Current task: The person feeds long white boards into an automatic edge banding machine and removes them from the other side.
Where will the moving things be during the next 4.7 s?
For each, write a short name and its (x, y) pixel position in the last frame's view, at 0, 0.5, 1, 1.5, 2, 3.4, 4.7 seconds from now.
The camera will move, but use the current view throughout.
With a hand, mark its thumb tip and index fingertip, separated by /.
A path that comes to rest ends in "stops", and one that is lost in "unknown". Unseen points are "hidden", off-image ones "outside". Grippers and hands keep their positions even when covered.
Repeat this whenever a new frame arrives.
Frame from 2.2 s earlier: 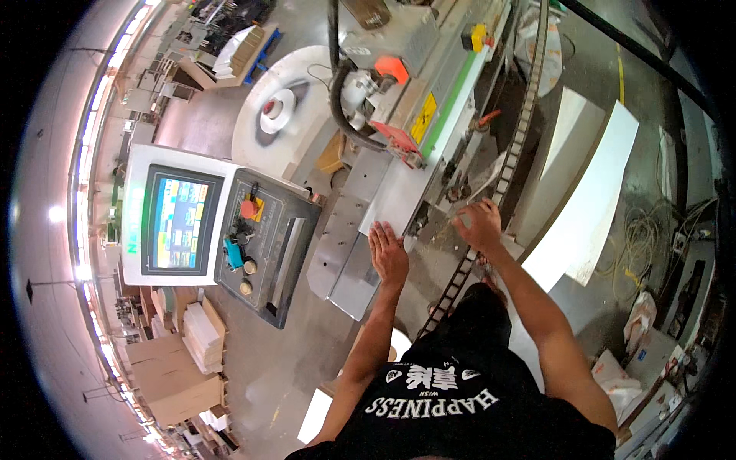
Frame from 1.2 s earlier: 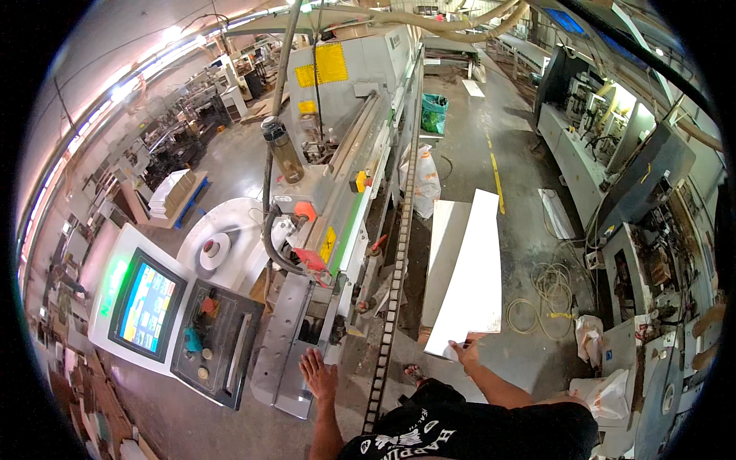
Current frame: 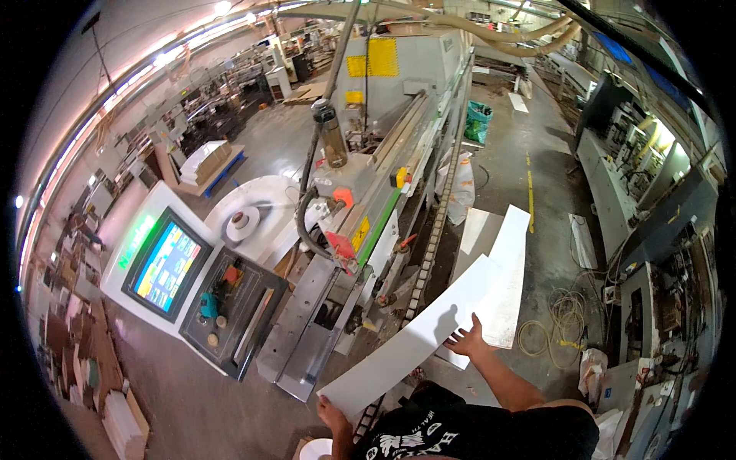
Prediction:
long white board: (419, 337) (354, 370) (312, 378) (306, 359) (307, 355) (329, 317) (378, 245)
left hand: (323, 394)/(332, 395) (280, 454)/(290, 455) (255, 459)/outside (268, 438)/(250, 441) (301, 422)/(282, 410) (326, 373)/(314, 358) (326, 349)/(314, 339)
right hand: (471, 315)/(456, 329) (377, 356)/(376, 373) (352, 334)/(359, 335) (349, 310)/(358, 310) (346, 313)/(361, 313) (387, 309)/(389, 295) (456, 326)/(480, 315)

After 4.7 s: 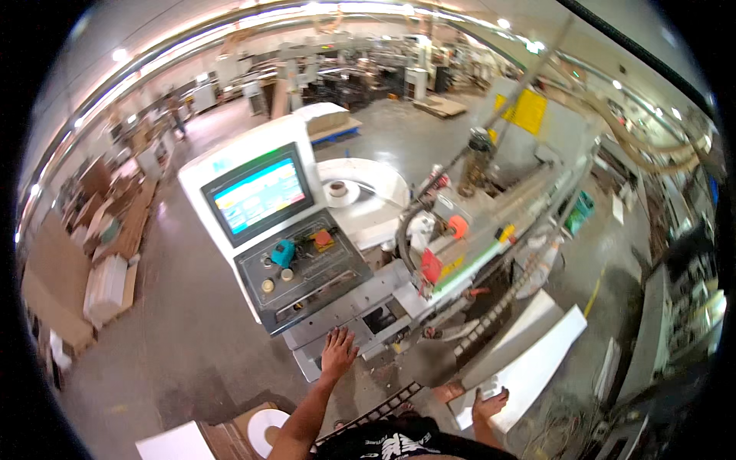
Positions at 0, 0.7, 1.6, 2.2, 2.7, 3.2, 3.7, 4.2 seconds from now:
long white board: (531, 368) (521, 373) (460, 374) (414, 382) (349, 371) (321, 356) (332, 350) (347, 339)
left hand: (354, 348)/(349, 333) (355, 347)/(351, 332) (359, 379)/(362, 382) (294, 394)/(301, 399) (236, 405)/(243, 410) (223, 394)/(225, 398) (255, 412)/(229, 390) (261, 411)/(239, 385)
right hand: (475, 387)/(499, 388) (475, 415)/(475, 421) (479, 390)/(463, 394) (482, 380)/(458, 383) (390, 363)/(375, 370) (391, 335)/(399, 333) (404, 316)/(405, 323) (418, 314)/(416, 319)

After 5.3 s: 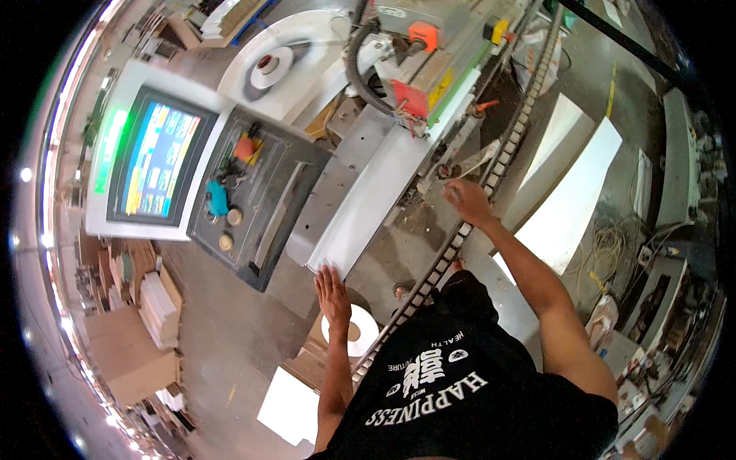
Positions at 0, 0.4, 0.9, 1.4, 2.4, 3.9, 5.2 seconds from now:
long white board: (375, 193) (398, 171) (428, 130) (465, 95) hidden hidden hidden
long white board: (568, 205) (568, 205) (568, 205) (567, 200) (553, 195) (382, 266) (347, 237)
left hand: (343, 283)/(333, 267) (359, 257)/(351, 238) (391, 206)/(379, 189) (372, 235)/(355, 221) (373, 234)/(359, 220) (295, 345)/(303, 343) (328, 309)/(312, 295)
right hand: (441, 194)/(448, 187) (439, 200)/(448, 198) (441, 193)/(448, 193) (520, 252)/(539, 260) (525, 255)/(519, 255) (394, 259)/(394, 273) (376, 185)/(399, 188)

